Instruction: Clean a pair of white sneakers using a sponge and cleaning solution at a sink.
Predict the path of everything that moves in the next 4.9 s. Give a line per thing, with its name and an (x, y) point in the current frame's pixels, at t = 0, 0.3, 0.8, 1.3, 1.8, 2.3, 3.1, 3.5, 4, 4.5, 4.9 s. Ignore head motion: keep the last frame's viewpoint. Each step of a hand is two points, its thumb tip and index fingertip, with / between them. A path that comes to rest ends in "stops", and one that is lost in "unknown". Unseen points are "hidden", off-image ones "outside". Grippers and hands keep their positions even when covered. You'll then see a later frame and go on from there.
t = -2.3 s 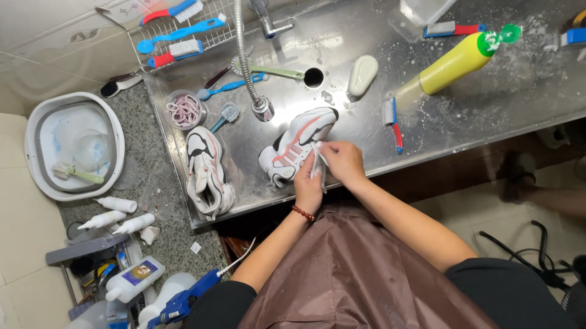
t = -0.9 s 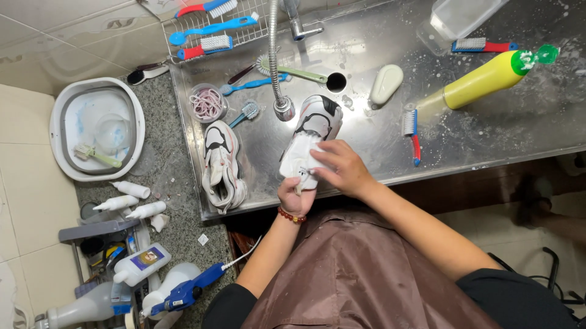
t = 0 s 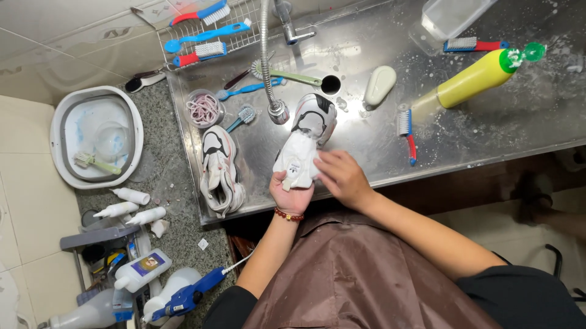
white sneaker with pink and black trim: (305, 139) (308, 135) (312, 140) (323, 135) (322, 136) (325, 140) (328, 139) (339, 142) (346, 133) stops
white rectangular sponge: (316, 164) (317, 163) (331, 149) (349, 144) (342, 147) (347, 151) (366, 155) (367, 144) (365, 148) stops
left hand: (282, 172)/(296, 148) (283, 163)/(298, 145) (292, 172)/(303, 148) (339, 185)/(328, 148) (352, 183)/(334, 151) (351, 187)/(342, 154) (306, 174)/(318, 154) (325, 157)/(341, 143) (328, 147)/(343, 134) stops
right hand: (320, 175)/(317, 160) (321, 171)/(319, 155) (334, 162)/(331, 145) (349, 139)/(347, 136) (345, 150)/(350, 146) (349, 147)/(352, 146) (369, 160)/(363, 150) (369, 152)/(371, 137) (360, 159)/(364, 145) (367, 161)/(368, 148) (371, 140)/(365, 134)

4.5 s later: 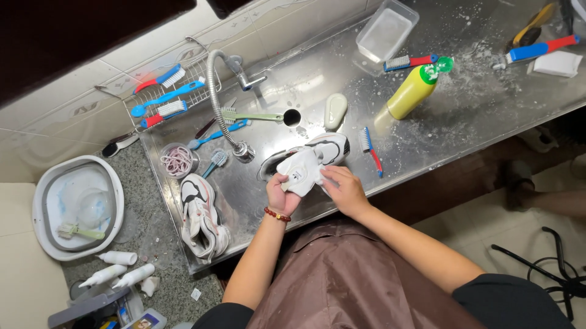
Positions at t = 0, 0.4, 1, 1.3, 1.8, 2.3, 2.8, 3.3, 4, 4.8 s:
white sneaker with pink and black trim: (304, 159) (305, 161) (303, 167) (301, 170) (302, 167) (300, 168) (299, 170) (299, 168) stops
white rectangular sponge: (321, 176) (327, 173) (317, 164) (317, 160) (308, 159) (307, 159) (307, 158) (307, 156) (308, 157) (300, 167)
left hand: (285, 176)/(298, 159) (286, 176)/(296, 162) (300, 178)/(308, 161) (296, 168)/(310, 159) (275, 157)/(314, 153) (269, 158)/(310, 153) (280, 159)/(313, 157) (304, 178)/(309, 165) (302, 181)/(307, 159) (289, 164)/(297, 158)
right hand: (324, 184)/(324, 172) (327, 164)/(322, 159) (311, 169)/(315, 157) (310, 164)/(313, 155) (303, 162)/(302, 153) (303, 166)/(302, 157) (301, 162)/(300, 153) (302, 162)/(301, 152) (303, 167)/(302, 155) (304, 177)/(301, 165)

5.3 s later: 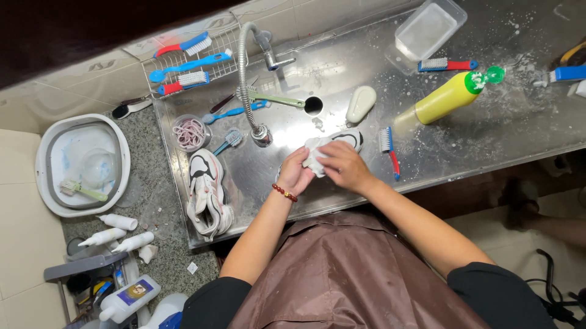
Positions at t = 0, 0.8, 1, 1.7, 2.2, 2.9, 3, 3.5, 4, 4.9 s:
white sneaker with pink and black trim: (319, 154) (321, 153) (318, 154) (324, 153) (325, 155) (320, 155) (317, 158) (306, 169) (312, 170) (302, 166)
white rectangular sponge: (320, 155) (344, 159) (343, 165) (343, 170) (343, 157) (341, 161) (337, 165) (327, 179) (332, 174) (312, 162)
left hand: (306, 148)/(318, 143) (323, 164)/(326, 164) (319, 165)/(323, 161) (322, 162)/(324, 158) (314, 161)/(312, 159) (306, 164)/(311, 153) (299, 170)/(304, 157) (290, 182)/(295, 169) (308, 194)/(312, 163) (297, 188)/(300, 162)
right hand: (326, 169)/(319, 158) (344, 154)/(341, 147) (338, 165)/(340, 155) (338, 172)/(339, 162) (339, 158)/(342, 149) (339, 166)/(340, 155) (337, 174)/(336, 161) (332, 189)/(328, 177) (327, 183)/(327, 170) (317, 168)/(315, 156)

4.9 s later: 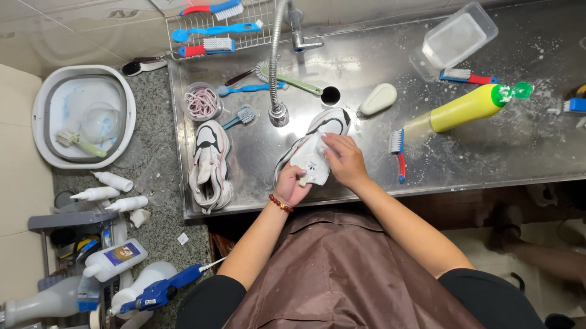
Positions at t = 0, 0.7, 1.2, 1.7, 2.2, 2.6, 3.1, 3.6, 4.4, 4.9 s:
white sneaker with pink and black trim: (311, 149) (308, 152) (325, 159) (325, 145) (312, 146) (304, 144) (300, 92) (279, 69) (307, 150) (314, 156)
white rectangular sponge: (324, 146) (320, 149) (346, 176) (379, 184) (361, 179) (356, 182) (357, 183) (363, 188) (347, 142) (346, 142)
left hand: (304, 171)/(309, 145) (305, 170)/(310, 149) (320, 163)/(329, 151) (309, 139)/(311, 138) (303, 170)/(307, 156) (292, 141)/(303, 135) (259, 95)/(280, 81) (243, 83)/(265, 63) (286, 145)/(304, 147) (313, 127)/(330, 148)
right hand: (328, 153)/(327, 141) (314, 156)/(317, 144) (344, 184)/(344, 171) (397, 176)/(378, 169) (380, 169)/(359, 161) (375, 175)/(358, 165) (377, 177)/(359, 166) (381, 180)/(362, 169) (339, 146)/(350, 123) (341, 134)/(342, 121)

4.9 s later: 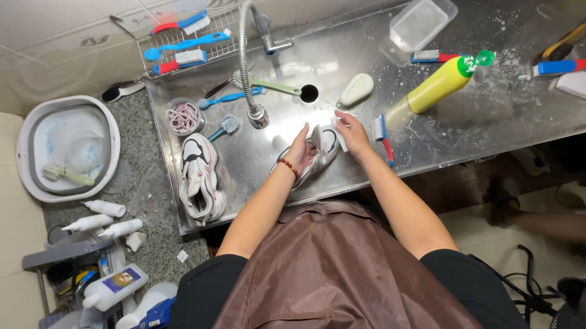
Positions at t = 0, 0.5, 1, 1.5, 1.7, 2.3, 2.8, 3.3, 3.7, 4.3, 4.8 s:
white sneaker with pink and black trim: (311, 154) (307, 158) (305, 163) (307, 160) (307, 158) (305, 165) (302, 169) (296, 164) (297, 161) (300, 164) (294, 161)
white rectangular sponge: (341, 135) (331, 151) (322, 137) (331, 138) (329, 141) (339, 127) (333, 129) (313, 140) (312, 148) (319, 151) (325, 143)
left hand: (307, 125)/(326, 144) (305, 144)/(315, 144) (304, 151)/(318, 152) (302, 149)/(317, 149) (301, 150)/(318, 147) (306, 159)/(322, 155) (307, 160)/(323, 158) (289, 155)/(309, 150) (291, 154)/(307, 150) (293, 158)/(311, 152) (318, 170)/(321, 170)
right hand: (334, 129)/(334, 116) (324, 158)/(328, 143) (326, 150)/(319, 141) (332, 153)/(324, 144) (332, 153)/(323, 145) (333, 155)/(324, 151) (331, 155)/(323, 153) (315, 156)/(309, 146) (317, 160)/(311, 148) (321, 160)/(316, 150) (329, 153)/(324, 145)

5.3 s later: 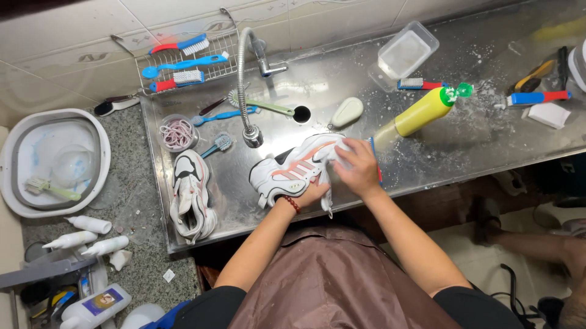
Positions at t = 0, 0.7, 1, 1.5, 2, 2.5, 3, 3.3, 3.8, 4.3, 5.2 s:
white sneaker with pink and black trim: (296, 169) (293, 170) (294, 165) (295, 167) (298, 169) (297, 169) (295, 166) (290, 163) (287, 171) (288, 169) (283, 172)
white rectangular sponge: (340, 153) (333, 154) (332, 149) (332, 149) (349, 158) (351, 146) (347, 142) (340, 138) (327, 148) (319, 149) (327, 141)
left hand: (328, 186)/(324, 174) (330, 187)/(321, 175) (333, 180)/(325, 167) (330, 181)/(324, 173) (334, 184)/(328, 173) (328, 184)/(323, 168) (326, 174)/(324, 166) (323, 178)/(319, 164) (325, 182)/(322, 169) (331, 176)/(327, 153) (324, 186)/(309, 153)
right hand: (337, 164)/(338, 151) (329, 160)/(331, 149) (330, 156)/(335, 144) (330, 162)/(330, 150) (344, 156)/(349, 146) (344, 153)/(347, 142) (340, 150)/(343, 142) (335, 148)/(338, 136) (326, 155)/(328, 143) (321, 158)/(318, 146) (323, 151)/(324, 140)

